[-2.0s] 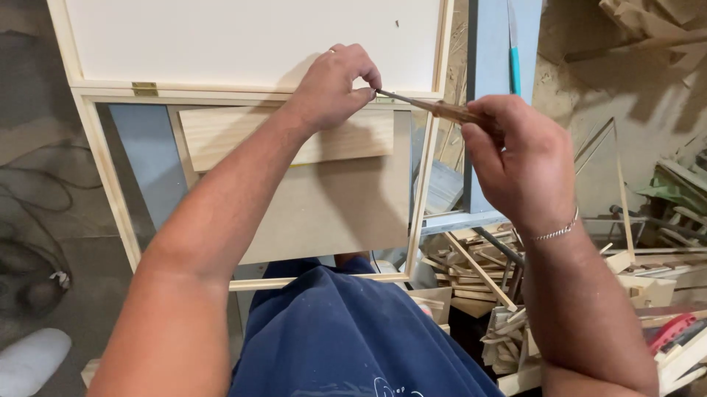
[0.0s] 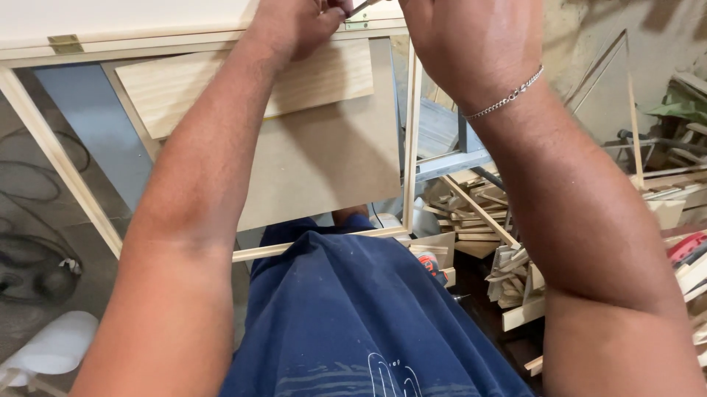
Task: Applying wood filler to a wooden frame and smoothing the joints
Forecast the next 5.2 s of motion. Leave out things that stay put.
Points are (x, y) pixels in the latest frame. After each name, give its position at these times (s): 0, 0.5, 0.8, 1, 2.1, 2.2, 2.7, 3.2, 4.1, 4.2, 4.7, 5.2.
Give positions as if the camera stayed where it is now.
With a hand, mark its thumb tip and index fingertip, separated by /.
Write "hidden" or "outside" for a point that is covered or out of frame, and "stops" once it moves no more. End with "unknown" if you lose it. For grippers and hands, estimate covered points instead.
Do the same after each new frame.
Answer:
brown-handled screwdriver: hidden hidden outside outside outside outside outside outside outside outside outside (387, 2)
left hand: (338, 13)/(346, 19) (349, 37)/(336, 25) (352, 39)/(330, 24) (353, 42)/(331, 25) (349, 42)/(336, 27) (352, 46)/(337, 26) (346, 36)/(333, 40) (347, 33)/(333, 43) (346, 36)/(333, 45) (348, 36)/(334, 42) stops

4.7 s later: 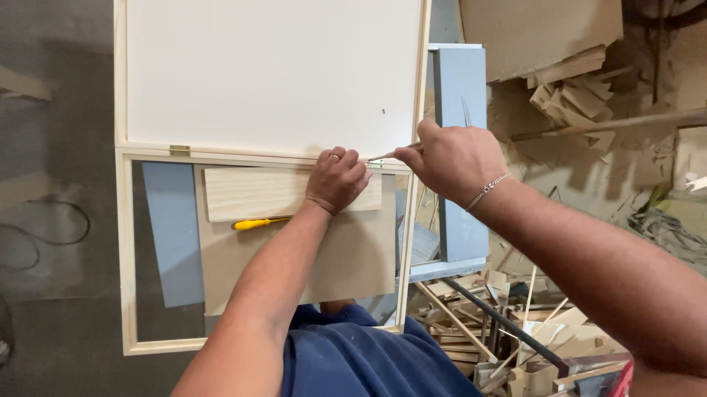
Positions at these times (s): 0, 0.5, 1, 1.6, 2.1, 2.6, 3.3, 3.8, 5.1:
brown-handled screwdriver: (400, 152) (405, 157) (405, 156) (397, 151) (354, 231) (313, 233) (314, 223) stops
yellow screwdriver: (270, 222) (270, 222) (270, 222) (270, 222) (284, 219) (275, 257) (405, 203) (400, 190) (392, 172)
left hand: (366, 167)/(357, 173) (365, 166)/(359, 171) (365, 169)/(360, 170) (365, 168)/(360, 169) (274, 229)/(277, 218) (273, 272)/(268, 275) (396, 214)/(396, 179) (390, 206)/(388, 172) (411, 186)/(405, 158)
right hand: (402, 153)/(430, 150) (404, 151)/(416, 156) (404, 161)/(414, 158) (394, 150)/(399, 147) (367, 260)/(363, 234) (324, 266)/(330, 239) (415, 223)/(410, 208) (413, 207)/(406, 195) (412, 173)/(404, 173)

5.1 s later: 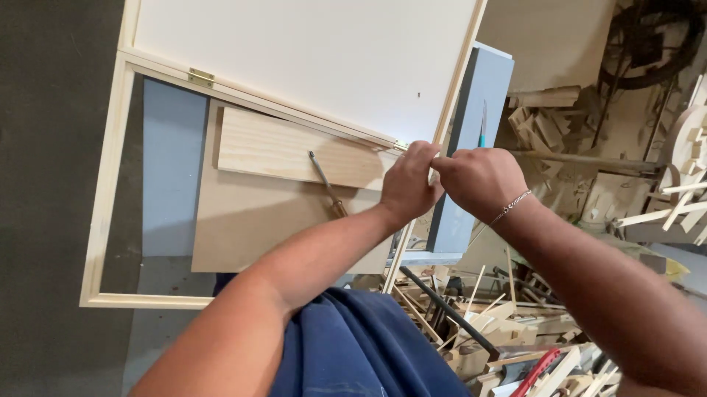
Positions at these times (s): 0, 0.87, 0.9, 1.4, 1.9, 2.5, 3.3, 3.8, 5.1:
yellow screwdriver: (434, 162) (430, 157) (429, 157) (427, 153) (444, 161) (318, 232) (334, 229) stops
small metal screw: (419, 95) (419, 95) (419, 95) (419, 95) (419, 95) hidden hidden (344, 209) hidden
left hand: (437, 179)/(441, 150) (437, 154)/(431, 169) (436, 153)/(429, 167) (434, 149)/(434, 165) (435, 157)/(424, 164) (314, 226)/(305, 228) (313, 218)/(314, 207) (350, 221)/(357, 215) (333, 242)/(335, 234)
right hand: (453, 168)/(443, 166) (435, 156)/(433, 156) (437, 153)/(433, 153) (447, 101)/(448, 120) (422, 96)/(419, 90) (419, 93)/(417, 97) (385, 118)/(381, 116) (348, 216)/(348, 218) (331, 236)/(340, 230)

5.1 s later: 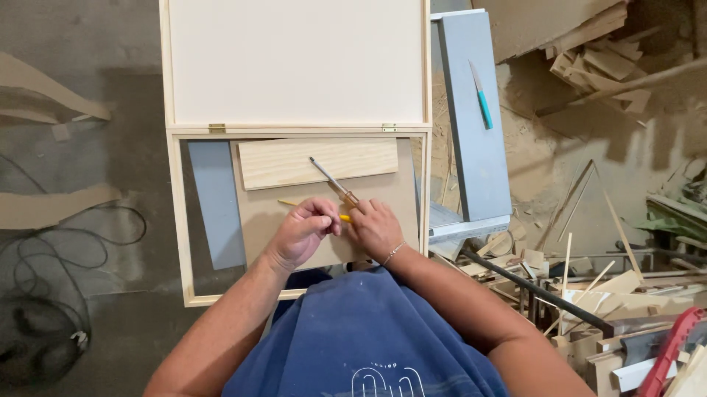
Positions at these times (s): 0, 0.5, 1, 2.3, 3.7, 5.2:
yellow screwdriver: (342, 217) (394, 221) (404, 219) (438, 178) hidden (413, 112)
small metal screw: hidden (319, 195) (326, 191) (369, 179) hidden hidden
left hand: (331, 220)/(331, 213) (311, 191)/(312, 187) (324, 193)/(325, 189) (367, 180)/(365, 178) (380, 128)/(380, 129) (380, 126)/(387, 131)
right hand: (348, 225)/(356, 218) (414, 232)/(406, 216) (423, 230)/(415, 217) (455, 182)/(449, 179) (418, 114)/(414, 112) (422, 113)/(427, 110)

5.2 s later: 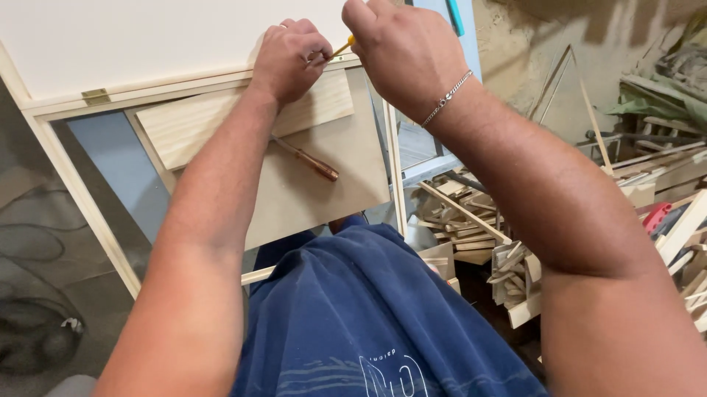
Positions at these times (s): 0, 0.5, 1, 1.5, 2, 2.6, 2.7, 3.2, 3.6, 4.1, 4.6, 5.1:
yellow screwdriver: (348, 43) (350, 39) (340, 45) (351, 33) (329, 40) (323, 54) (316, 47) (321, 50) (326, 58) (333, 51) (340, 43) (322, 56)
left hand: (317, 56)/(326, 62) (315, 56)/(327, 64) (317, 55)/(326, 61) (317, 107)/(292, 61) (318, 108)/(292, 66) (314, 109)/(289, 67) (313, 108)/(289, 67) (315, 111)/(290, 68) (314, 110)/(289, 68) (313, 111)/(287, 67) (315, 107)/(286, 66) (343, 62)/(338, 66)
right hand: (363, 39)/(369, 34) (348, 41)/(378, 24) (345, 42)/(359, 30) (345, 37)/(385, 22) (344, 34)/(351, 32) (333, 47)/(340, 52) (313, 46)/(326, 47) (342, 53)/(346, 53) (316, 52)/(334, 57) (334, 59)/(342, 43) (338, 42)/(359, 47) (350, 61)/(343, 59)

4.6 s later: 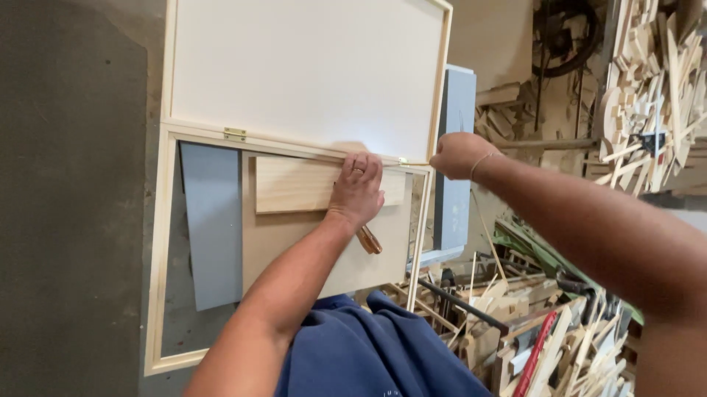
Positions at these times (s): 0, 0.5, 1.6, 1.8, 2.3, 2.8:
left hand: (383, 196)/(378, 163) (416, 174)/(412, 175) (380, 204)/(371, 164) stops
right hand: (434, 165)/(440, 170) (455, 182)/(450, 179) (435, 170)/(428, 170) (449, 181)/(436, 177) (450, 180)/(436, 176) (436, 167)/(427, 167)

